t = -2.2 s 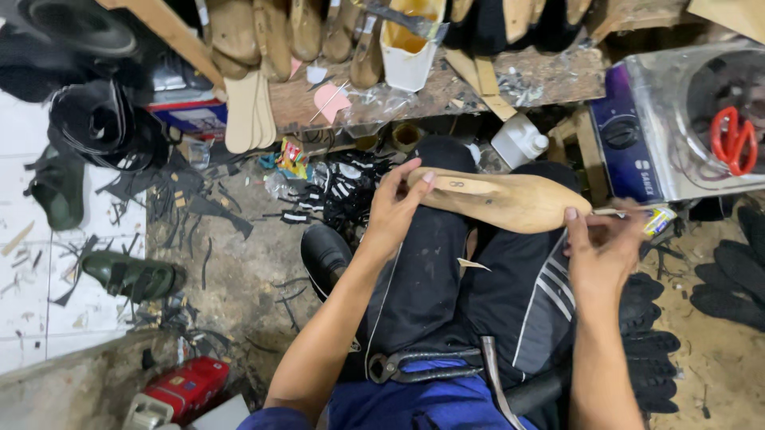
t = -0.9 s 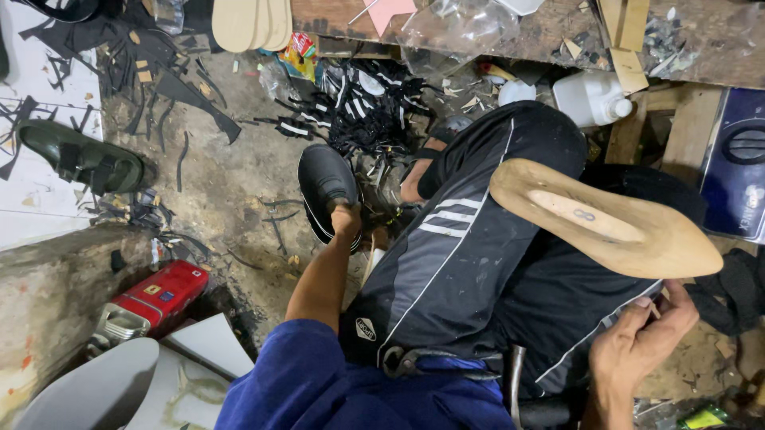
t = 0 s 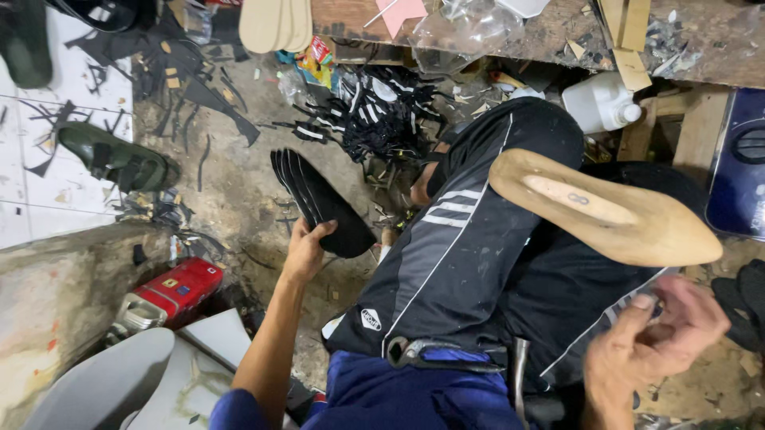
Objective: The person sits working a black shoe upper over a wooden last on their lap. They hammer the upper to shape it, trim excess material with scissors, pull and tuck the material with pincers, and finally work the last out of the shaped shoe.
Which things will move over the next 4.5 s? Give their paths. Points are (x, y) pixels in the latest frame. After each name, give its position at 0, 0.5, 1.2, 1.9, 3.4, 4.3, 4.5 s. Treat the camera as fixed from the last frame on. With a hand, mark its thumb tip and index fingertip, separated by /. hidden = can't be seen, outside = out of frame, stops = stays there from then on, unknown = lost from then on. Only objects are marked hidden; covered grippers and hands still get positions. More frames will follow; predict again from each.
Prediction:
black shoe upper: hidden (372, 199) (361, 214) (470, 217) (627, 335) (633, 310) (630, 310)
stack of black shoe uppers: (320, 203) (360, 179) (353, 203) stops
left hand: (334, 216)/(333, 202) (332, 206)/(376, 179) (312, 204)/(376, 187) (292, 191)/(332, 178) (506, 314)/(506, 293) (618, 383)/(639, 343) (619, 375)/(633, 340)
right hand: (633, 293)/(654, 284) (435, 284)/(462, 258) (462, 336)/(494, 318) (540, 302)/(550, 294) (687, 369)/(688, 351) (693, 315)/(689, 312) (697, 314)/(693, 310)

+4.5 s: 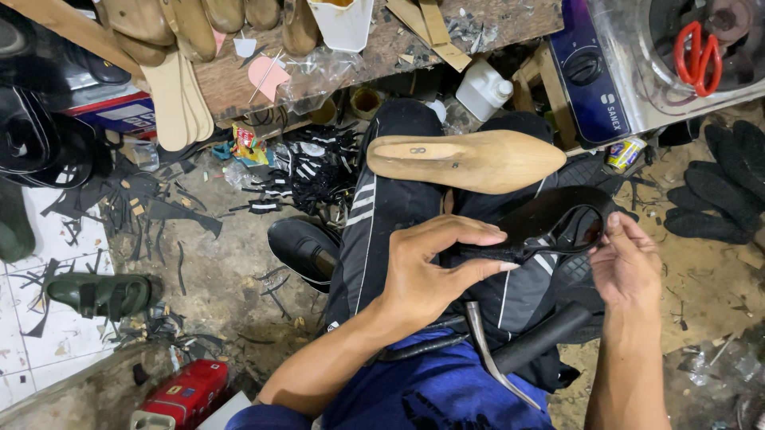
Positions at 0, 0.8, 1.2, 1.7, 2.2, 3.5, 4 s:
wooden shoe last: (466, 161) (466, 161) (466, 161) (457, 162) (460, 163) (527, 183) (469, 167)
black shoe upper: (538, 229) (546, 202) (475, 152) (484, 165) (487, 168) (505, 181) (487, 175)
left hand: (504, 268)/(497, 235) (454, 235)/(451, 206) (362, 172)/(362, 142) (369, 172)/(375, 150) (376, 184)/(373, 162) (457, 219)/(452, 161) (474, 214)/(468, 166)
right hand: (616, 218)/(612, 216) (653, 198)/(651, 202) (578, 155)/(579, 156) (563, 165)/(573, 170) (574, 173)/(584, 175) (588, 165)/(589, 166) (592, 175)/(591, 183)

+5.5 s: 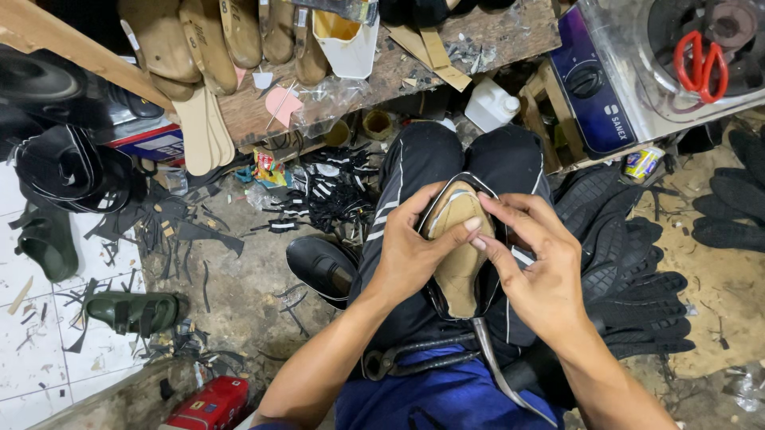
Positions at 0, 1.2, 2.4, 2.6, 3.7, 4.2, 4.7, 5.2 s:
wooden shoe last: (458, 248) (448, 226) (485, 147) (492, 162) (483, 139) (451, 115) (467, 135) (480, 135)
black shoe upper: (459, 245) (451, 224) (487, 139) (494, 154) (485, 130) (454, 105) (467, 119) (487, 112)
metal pincers: (418, 357) (418, 357) (562, 214) (554, 202) (561, 144) (526, 149) (533, 159) (525, 130)
left hand: (474, 226)/(466, 193) (451, 188)/(449, 161) (504, 153)/(513, 94) (502, 169)/(526, 114) (500, 138)/(527, 75) (463, 79)/(465, 17) (477, 125)/(497, 64) (495, 115)/(520, 48)
right hand: (477, 239)/(482, 196) (470, 275)/(477, 256) (546, 259)/(531, 225) (535, 246)/(516, 223) (536, 184)/(562, 187) (502, 195)/(501, 178) (501, 190)/(508, 168) (504, 159)/(530, 155)

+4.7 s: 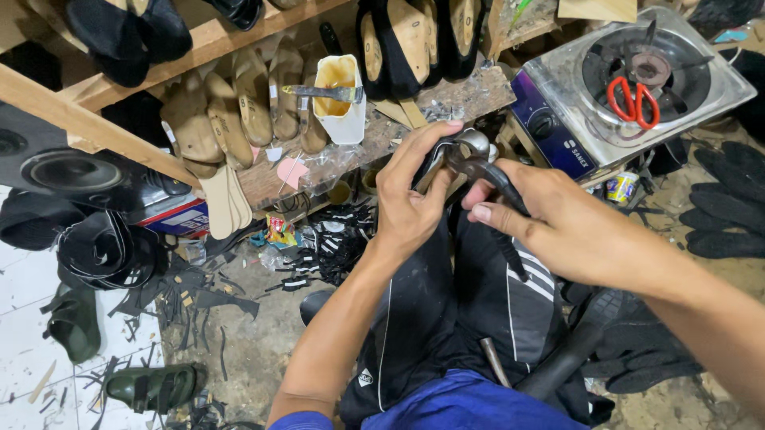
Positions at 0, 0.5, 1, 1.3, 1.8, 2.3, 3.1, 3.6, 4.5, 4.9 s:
wooden shoe last: (440, 177) (450, 176) (449, 180) (450, 189) (438, 200) (449, 219) (456, 267) (455, 272) (452, 276) (450, 281)
black shoe upper: (438, 165) (453, 158) (454, 159) (458, 167) (446, 181) (451, 215) (457, 265) (455, 269) (454, 274) (453, 281)
metal pincers: (491, 188) (485, 165) (476, 174) (482, 187) (466, 194) (441, 381) stops
black-handled metal hammer: (540, 373) (540, 373) (540, 373) (540, 373) (540, 373) (519, 371) (536, 225) (546, 251) (528, 288) (529, 381)
left hand: (447, 168)/(451, 124) (460, 160)/(466, 111) (457, 162)/(457, 111) (450, 188)/(467, 123) (439, 164)/(462, 142) (435, 173)/(442, 117) (464, 233)/(463, 191) (461, 234)/(464, 199) (457, 236)/(457, 201) (458, 251)/(451, 227)
right hand: (470, 214)/(475, 197) (471, 191)/(492, 186) (467, 208)/(491, 202) (468, 213)/(489, 207) (461, 220)/(484, 206) (499, 370)/(516, 338) (505, 255)/(516, 231) (497, 237)/(503, 234) (512, 296)/(517, 275) (512, 303)/(511, 285)

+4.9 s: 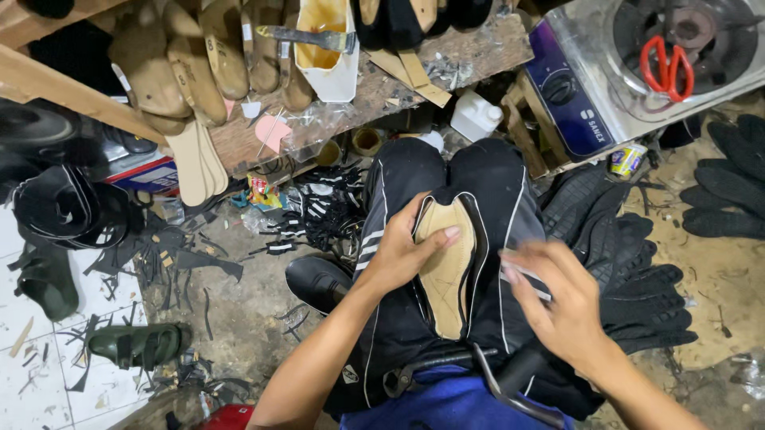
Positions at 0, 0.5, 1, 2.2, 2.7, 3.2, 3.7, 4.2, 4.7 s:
wooden shoe last: (445, 263) (446, 268) (449, 259) (438, 233) (469, 361) (467, 373) (478, 364) (472, 147) (469, 157)
black shoe upper: (448, 263) (449, 268) (467, 257) (434, 219) (467, 318) (466, 328) (473, 320) (471, 151) (467, 154)
metal pincers: (430, 369) (430, 369) (430, 369) (430, 369) (430, 369) (430, 369) (428, 371) (425, 374) (472, 297)
left hand: (456, 231)/(449, 203) (453, 238)/(445, 204) (429, 196)/(409, 148) (413, 201)/(417, 177) (437, 309)/(430, 274) (422, 289)/(417, 300) (427, 285)/(502, 279) (489, 171)/(471, 127) (465, 156)/(463, 120)
right hand: (509, 289)/(510, 270) (470, 258)/(480, 222) (528, 283)/(471, 271) (518, 260)/(505, 233) (511, 289)/(524, 287) (514, 294)/(524, 290) (512, 271)/(509, 270) (426, 379)/(419, 342) (450, 297)/(448, 285)

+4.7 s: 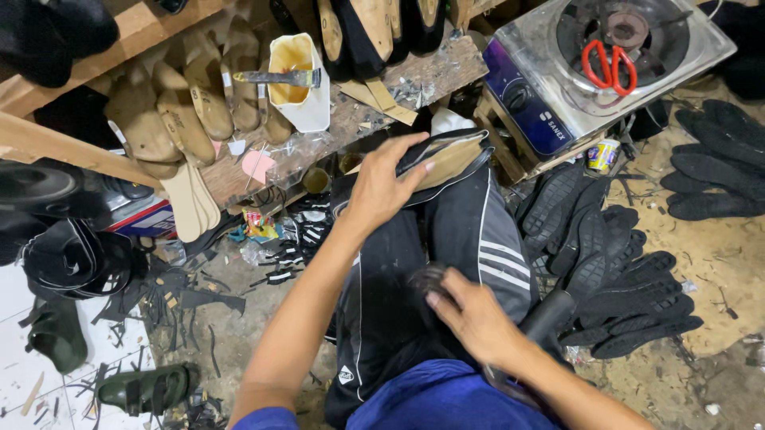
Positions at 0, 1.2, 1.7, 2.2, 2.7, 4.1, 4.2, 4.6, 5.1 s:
wooden shoe last: (433, 167) (431, 182) (429, 182) (430, 175) (378, 170) (412, 196) (415, 194) (423, 200) (422, 193)
black shoe upper: (430, 165) (438, 171) (432, 172) (429, 169) (381, 161) (407, 188) (409, 185) (416, 189) (416, 183)
metal pincers: (442, 293) (468, 183) (478, 193) (455, 168) (481, 215) (359, 259) (361, 261) (385, 267) (355, 263)
left hand: (429, 167)/(423, 134) (432, 188)/(444, 147) (457, 175)/(455, 148) (452, 182)/(457, 144) (368, 172)/(324, 140) (365, 231)/(364, 197) (370, 218)/(369, 192) (377, 220)/(370, 193) (375, 238)/(371, 191)
right hand: (433, 300)/(431, 289) (462, 217)/(478, 209) (477, 226)/(491, 213) (465, 197)/(473, 189) (477, 208)/(473, 208) (391, 260)/(405, 250) (389, 259)/(402, 249) (415, 263)/(429, 251) (394, 264)/(402, 251)

